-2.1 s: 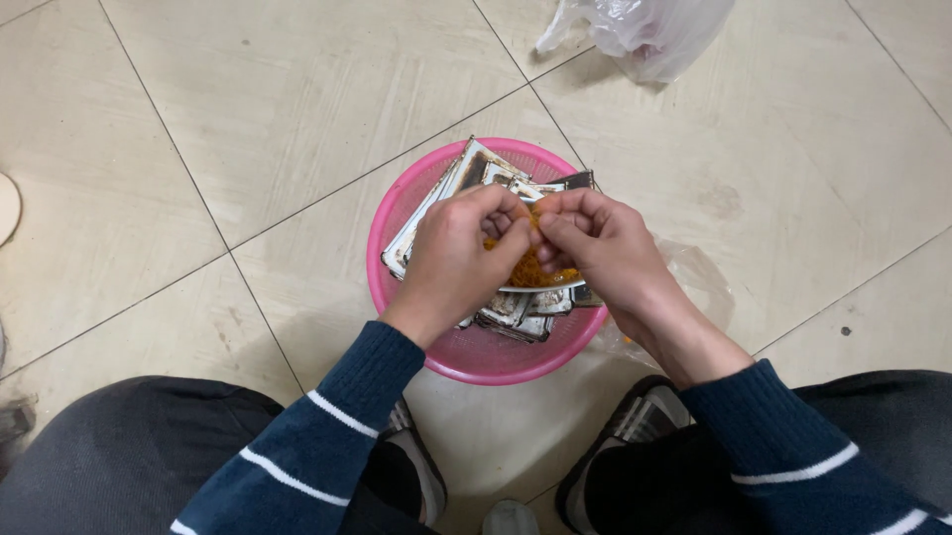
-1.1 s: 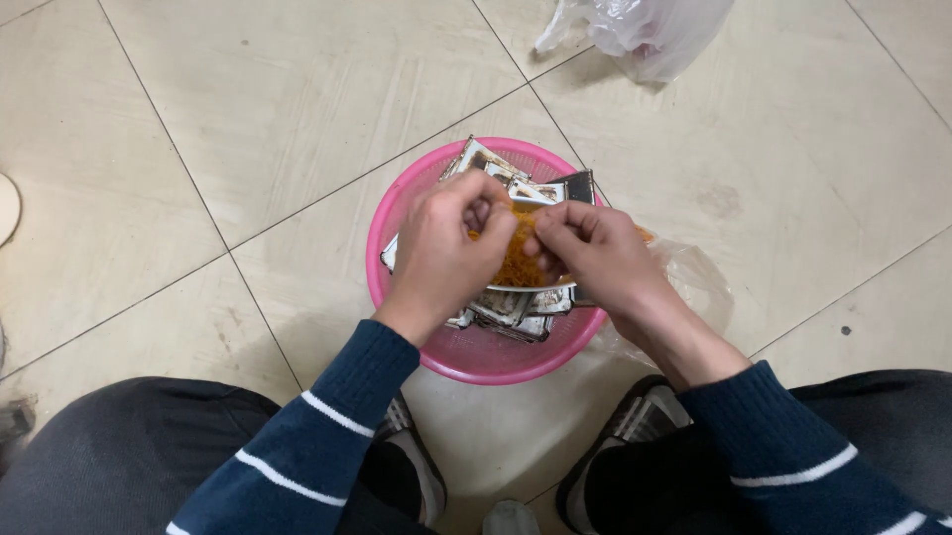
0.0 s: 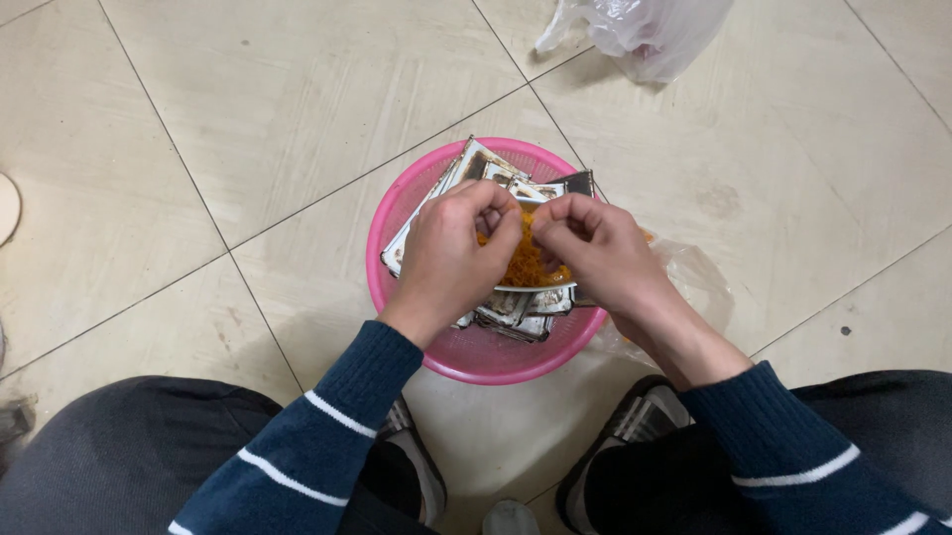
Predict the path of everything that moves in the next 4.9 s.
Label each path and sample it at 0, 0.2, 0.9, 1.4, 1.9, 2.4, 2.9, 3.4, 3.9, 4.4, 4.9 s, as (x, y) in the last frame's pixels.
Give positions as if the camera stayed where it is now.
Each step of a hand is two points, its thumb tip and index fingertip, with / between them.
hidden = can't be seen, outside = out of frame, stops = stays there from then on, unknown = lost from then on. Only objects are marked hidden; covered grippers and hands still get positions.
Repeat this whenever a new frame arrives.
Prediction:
left hand: (516, 219)/(514, 224) (510, 216)/(512, 224) (521, 229)/(517, 231) (513, 237)/(505, 241) (521, 240)/(512, 242) (523, 223)/(511, 235) (524, 225)/(519, 223) (515, 216)/(519, 218) (519, 214)/(523, 217) (515, 219)/(516, 225) (527, 227)/(520, 225)
right hand: (536, 227)/(530, 227) (537, 228)/(530, 227) (533, 239)/(530, 224) (534, 234)/(527, 233) (541, 232)/(534, 226) (548, 210)/(540, 214) (543, 224)/(536, 224) (541, 217)/(535, 221) (538, 222)/(531, 229) (536, 223)/(534, 225) (546, 214)/(542, 221)

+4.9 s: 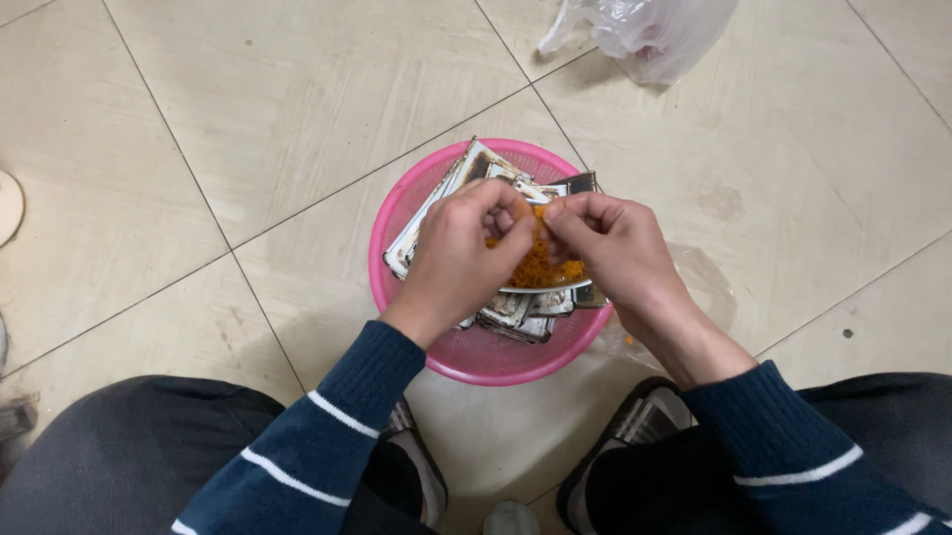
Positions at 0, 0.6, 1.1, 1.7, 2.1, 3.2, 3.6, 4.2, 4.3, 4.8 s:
orange marigold flower: hidden hidden hidden hidden hidden hidden hidden (660, 296) (661, 298) (693, 292)
left hand: (529, 227)/(523, 225) (511, 216)/(515, 224) (503, 232)/(510, 227) (485, 231)/(504, 224) (485, 232)/(482, 235) (604, 299)/(607, 295) (600, 325)/(605, 318) (601, 322)/(603, 314) (593, 322)/(597, 314) (586, 311)/(588, 301)
right hand: (548, 214)/(544, 221) (555, 214)/(537, 226) (559, 228)/(561, 217) (576, 230)/(568, 217) (574, 228)/(571, 223) (664, 320)/(665, 304) (662, 317)/(659, 309) (647, 304)/(663, 300) (653, 308)/(659, 309) (696, 297)/(680, 297)

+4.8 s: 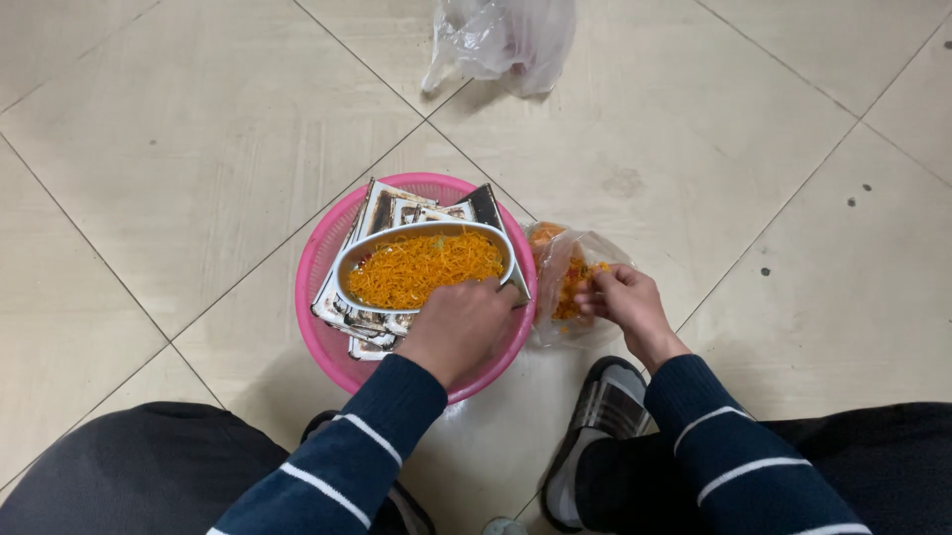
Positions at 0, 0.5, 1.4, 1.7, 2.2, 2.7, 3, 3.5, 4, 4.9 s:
orange marigold flower: (598, 272) (541, 254) (468, 261) (477, 253) (458, 256) (452, 258) (456, 256) (443, 258) (459, 251) (444, 252)
left hand: (498, 316)/(499, 306) (480, 275)/(482, 248) (425, 278)/(426, 273) (415, 275)/(422, 276) (442, 275)/(446, 256) (430, 267)/(437, 261) (417, 259)/(424, 259) (412, 258)/(416, 256) (418, 263)/(425, 259) (436, 263)/(437, 259)
right hand: (600, 276)/(590, 279) (562, 244)/(529, 243) (472, 258)/(460, 249) (489, 239)/(469, 235) (462, 254)/(457, 237) (460, 261)/(451, 245) (466, 253)/(456, 233) (460, 259)/(451, 251) (469, 244)/(458, 237) (450, 252)/(451, 254)

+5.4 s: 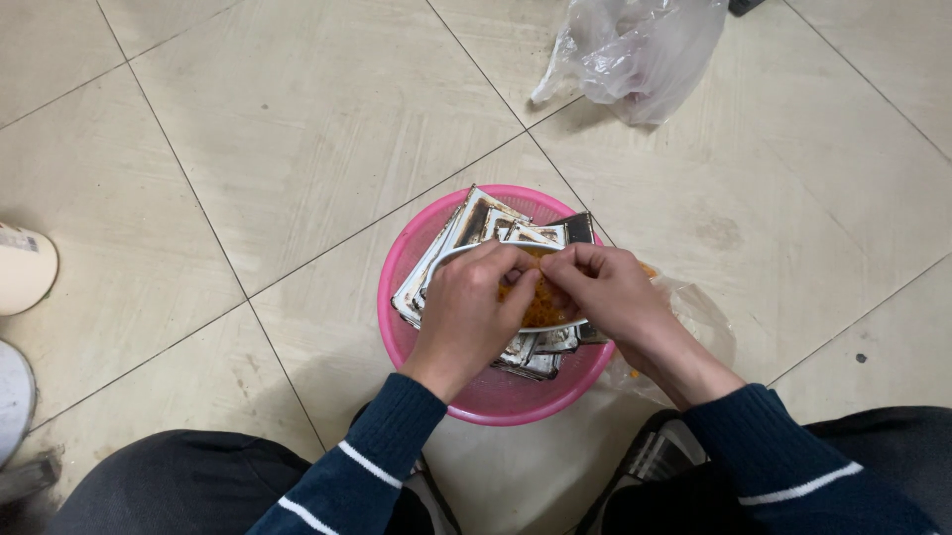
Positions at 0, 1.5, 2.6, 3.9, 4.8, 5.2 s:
right hand: (543, 262)/(543, 281) (568, 261)/(551, 250) (568, 257)/(550, 245) (549, 252)/(545, 258) (538, 266)/(533, 271) (542, 269)/(537, 281)

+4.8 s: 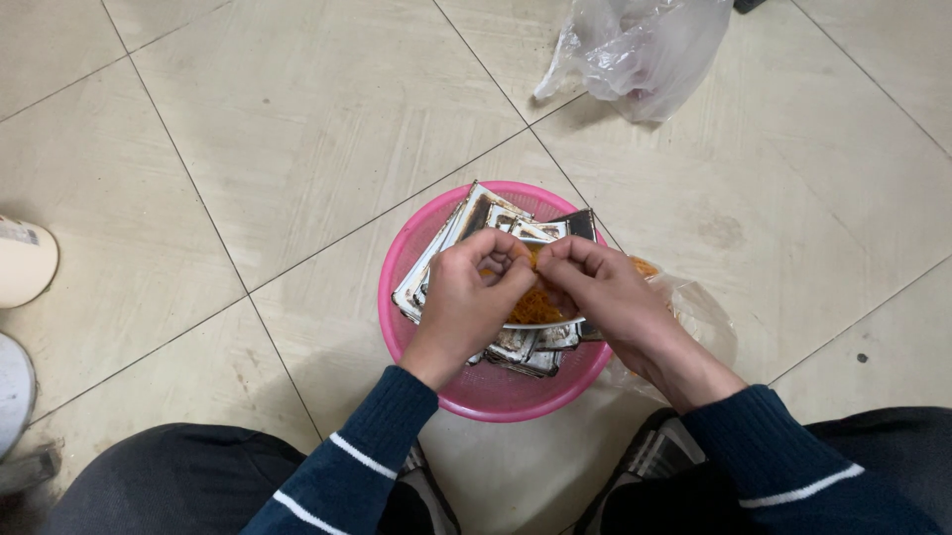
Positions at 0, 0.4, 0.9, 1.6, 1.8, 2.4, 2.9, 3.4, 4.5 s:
orange marigold flower: (535, 260) (533, 261) (537, 260) (545, 259) (539, 256) (543, 263) (565, 264) (562, 264) (539, 265)
left hand: (529, 267)/(532, 265) (523, 273)/(522, 272) (516, 263)/(522, 262) (515, 264)/(524, 258) (539, 267)/(535, 262) (532, 278)/(529, 276) (513, 265)/(516, 269) (499, 272)/(514, 264) (522, 266)/(523, 265)
right hand: (539, 262)/(534, 268) (542, 265)/(538, 277) (546, 255)/(542, 273) (559, 252)/(548, 259) (551, 257)/(542, 265) (556, 259)/(545, 271) (562, 264)/(558, 263) (556, 258)/(555, 255) (562, 269)/(548, 252)

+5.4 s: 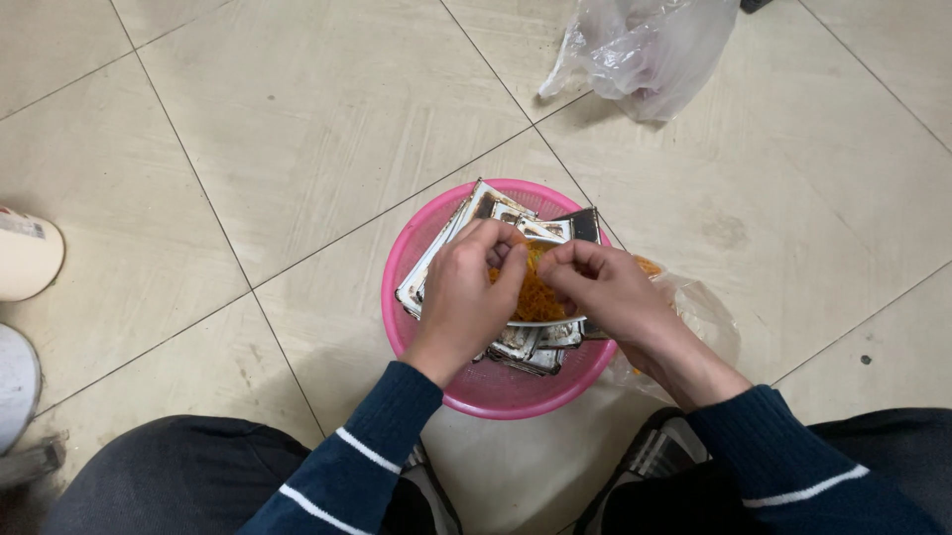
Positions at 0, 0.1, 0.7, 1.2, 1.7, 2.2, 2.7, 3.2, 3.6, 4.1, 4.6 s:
orange marigold flower: (540, 262) (543, 263) (539, 260) (537, 260) (540, 261) (576, 262) (571, 262) (570, 273) (553, 276) (539, 260) (545, 257)
left hand: (521, 254)/(522, 252) (518, 252)/(520, 249) (525, 253)/(528, 250) (527, 255)/(531, 249) (533, 265)/(531, 269) (508, 236)/(514, 246) (511, 257)/(509, 265) (522, 263)/(535, 252) (554, 293)/(552, 262) (531, 268)/(529, 261) (544, 269)/(532, 259)
right hand: (543, 269)/(539, 277) (547, 270)/(540, 275) (550, 262)/(545, 270) (540, 270)/(536, 273) (539, 270)/(539, 267) (575, 256)/(563, 263) (571, 259)/(567, 267) (583, 238)/(550, 243) (570, 253)/(543, 230) (550, 259)/(535, 252) (558, 253)/(545, 248)

